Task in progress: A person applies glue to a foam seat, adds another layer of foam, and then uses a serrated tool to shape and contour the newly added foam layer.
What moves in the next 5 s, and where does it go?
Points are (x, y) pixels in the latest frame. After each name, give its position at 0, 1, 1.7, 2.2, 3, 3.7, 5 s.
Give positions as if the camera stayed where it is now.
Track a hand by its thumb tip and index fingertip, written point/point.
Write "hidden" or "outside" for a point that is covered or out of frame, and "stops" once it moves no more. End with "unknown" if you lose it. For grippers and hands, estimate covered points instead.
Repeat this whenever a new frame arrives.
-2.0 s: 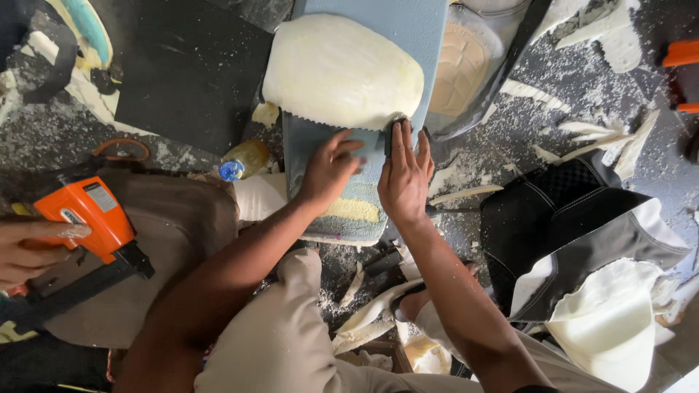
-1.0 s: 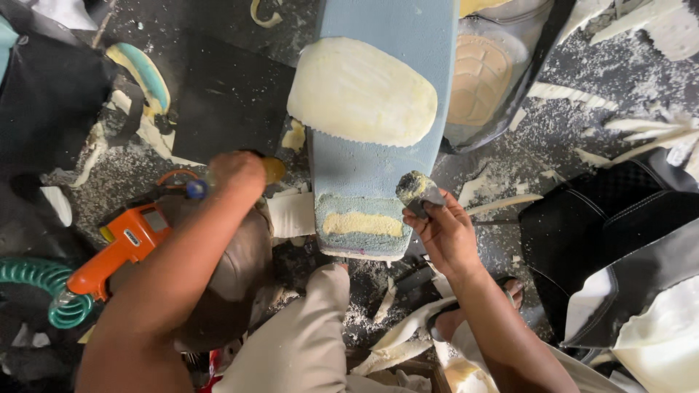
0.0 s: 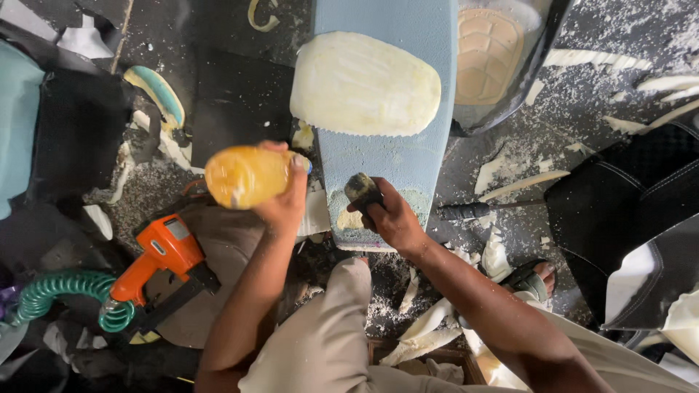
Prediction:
small dark glue spreader: (364, 193) (408, 152) (442, 117) (416, 152) (423, 147) (273, 17) (276, 151)
bottle of yellow glue with blue cap: (253, 177) (286, 149) (262, 187) (263, 190) (266, 195) stops
left hand: (301, 162)/(260, 149) (281, 182)/(270, 145) (279, 202)/(277, 190) (284, 202)/(284, 196) (262, 75)/(280, 74) (215, 54)/(276, 48) (251, 84)/(279, 45)
right hand: (370, 212)/(356, 190) (412, 169)/(406, 151) (451, 125)/(440, 115) (426, 155)/(414, 143) (434, 147)/(429, 137) (293, 9)/(265, 6) (302, 160)/(271, 155)

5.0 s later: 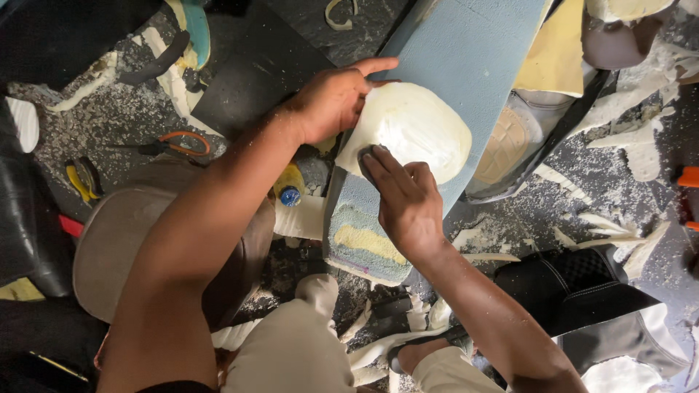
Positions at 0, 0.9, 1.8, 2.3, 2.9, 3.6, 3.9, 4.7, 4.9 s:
oval cream foam pad: (408, 131) (407, 146) (414, 145) (410, 139) (410, 141) (419, 137) (422, 134) (439, 118) (429, 118)
small dark glue spreader: (370, 160) (394, 184) (350, 213) (434, 183) (426, 143) (449, 134) (453, 161) (500, 210) (494, 194)
left hand: (369, 90)/(399, 70) (366, 109)/(375, 102) (384, 90)/(410, 67) (384, 105)/(401, 72) (383, 112)/(405, 88) (399, 113)/(414, 83) (399, 112)/(410, 79) (456, 14)/outside (375, 75)/(366, 78)
right hand: (388, 179)/(368, 163) (407, 205)/(391, 191) (370, 231)/(349, 219) (438, 203)/(437, 177) (442, 170)/(428, 140) (456, 153)/(450, 129) (462, 177)/(458, 157) (507, 225)/(494, 214) (501, 205)/(490, 183)

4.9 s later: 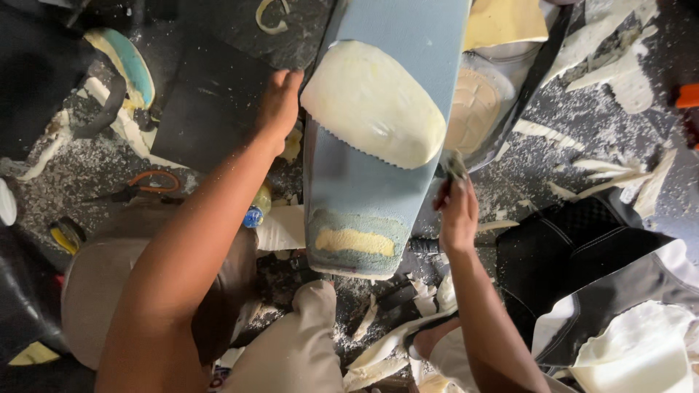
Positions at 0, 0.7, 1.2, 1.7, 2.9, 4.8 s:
oval cream foam pad: (374, 105) (370, 105) (372, 104) (393, 92) (411, 119) (411, 119)
small dark glue spreader: (454, 169) (445, 116) (474, 157) (467, 154) (238, 248) outside
bottle of yellow glue with blue cap: (257, 207) (257, 207) (257, 207) (257, 207) (257, 207) outside
left hand: (297, 76)/(297, 80) (305, 82)/(317, 86) (316, 62)/(327, 62) (377, 20)/outside (126, 360)/(92, 345) outside
right hand: (462, 180)/(449, 158) (444, 132)/(441, 113) (486, 169)/(469, 159) (480, 168)/(466, 153) (272, 279)/(230, 251) unknown

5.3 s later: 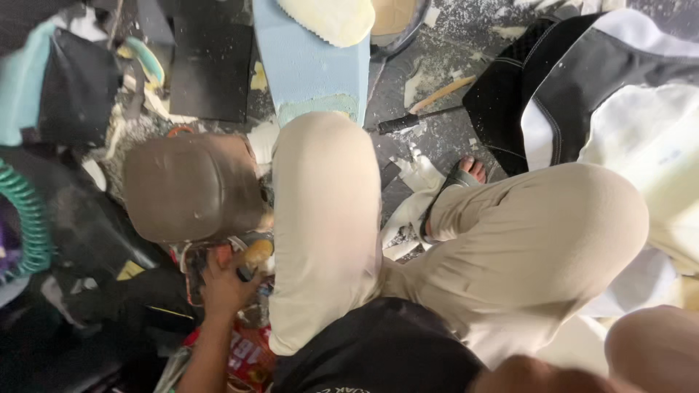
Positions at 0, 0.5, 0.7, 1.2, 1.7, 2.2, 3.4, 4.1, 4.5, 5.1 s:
oval cream foam pad: (328, 11) (328, 11) (328, 11) (328, 11) (328, 11) (328, 11) outside outside (606, 311) (531, 307)
left hand: (262, 278)/(240, 260) (158, 201)/(162, 165) (115, 106)/(124, 91) (304, 80)/(298, 76) (265, 116)/(266, 128) (335, 57)/(341, 69) outside (665, 315)/(678, 278) (369, 161)/(400, 128) (352, 244)/(350, 236)

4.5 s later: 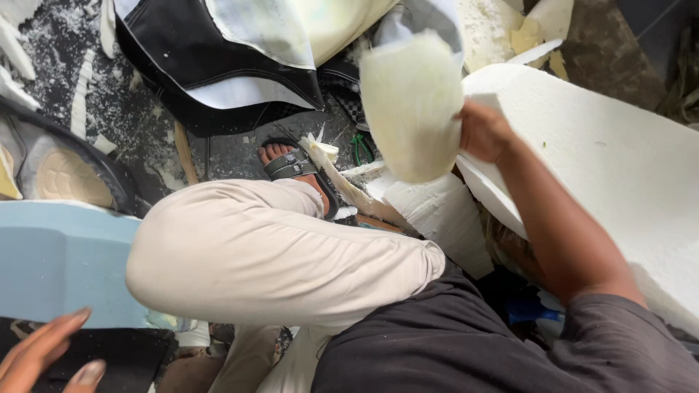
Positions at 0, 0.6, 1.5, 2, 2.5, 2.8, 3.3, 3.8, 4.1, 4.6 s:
oval cream foam pad: (412, 106) (410, 151) (517, 121) (533, 150) hidden hidden hidden hidden hidden hidden
left hand: (100, 373)/(86, 321) (280, 312)/(278, 305) (214, 325)/(209, 323) unknown
right hand: (457, 122)/(439, 119) (444, 172)/(444, 170) (571, 147)/(567, 125) (649, 116)/(680, 92) outside (15, 269)/(23, 235) outside (6, 257)/outside outside (1, 271)/outside

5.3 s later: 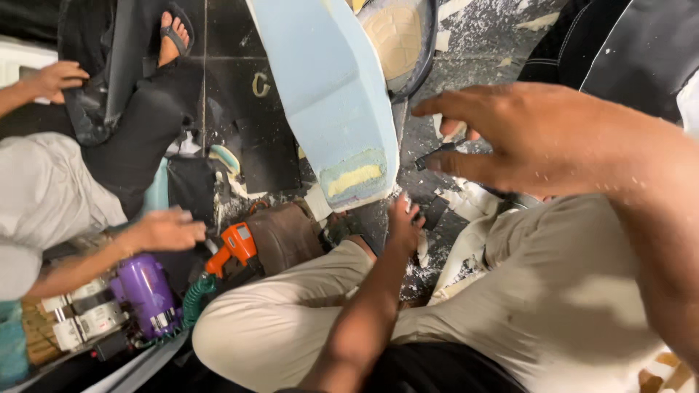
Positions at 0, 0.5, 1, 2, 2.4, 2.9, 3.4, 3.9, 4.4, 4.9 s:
blue foam motorcycle seat: (330, 93) (319, 70) (285, 47) (277, 52) (284, 51) (286, 48) (276, 51) (273, 50) (276, 48) (278, 45)
left hand: (413, 212)/(400, 198) (319, 185)/(331, 178) (284, 142)/(273, 127) (288, 144)/(284, 135) (302, 139)/(305, 126) (313, 126)/(311, 116) (300, 128)/(285, 108) (287, 135)/(279, 102) (313, 129)/(286, 99) (322, 130)/(281, 100)
right hand: (436, 173)/(421, 118) (493, 172)/(469, 118) (502, 181)/(484, 122) (452, 165)/(436, 119) (434, 169)/(425, 129) (444, 177)/(436, 134) (469, 178)/(460, 132) (489, 168)/(477, 124) (469, 179)/(459, 133) (455, 180)/(448, 135)

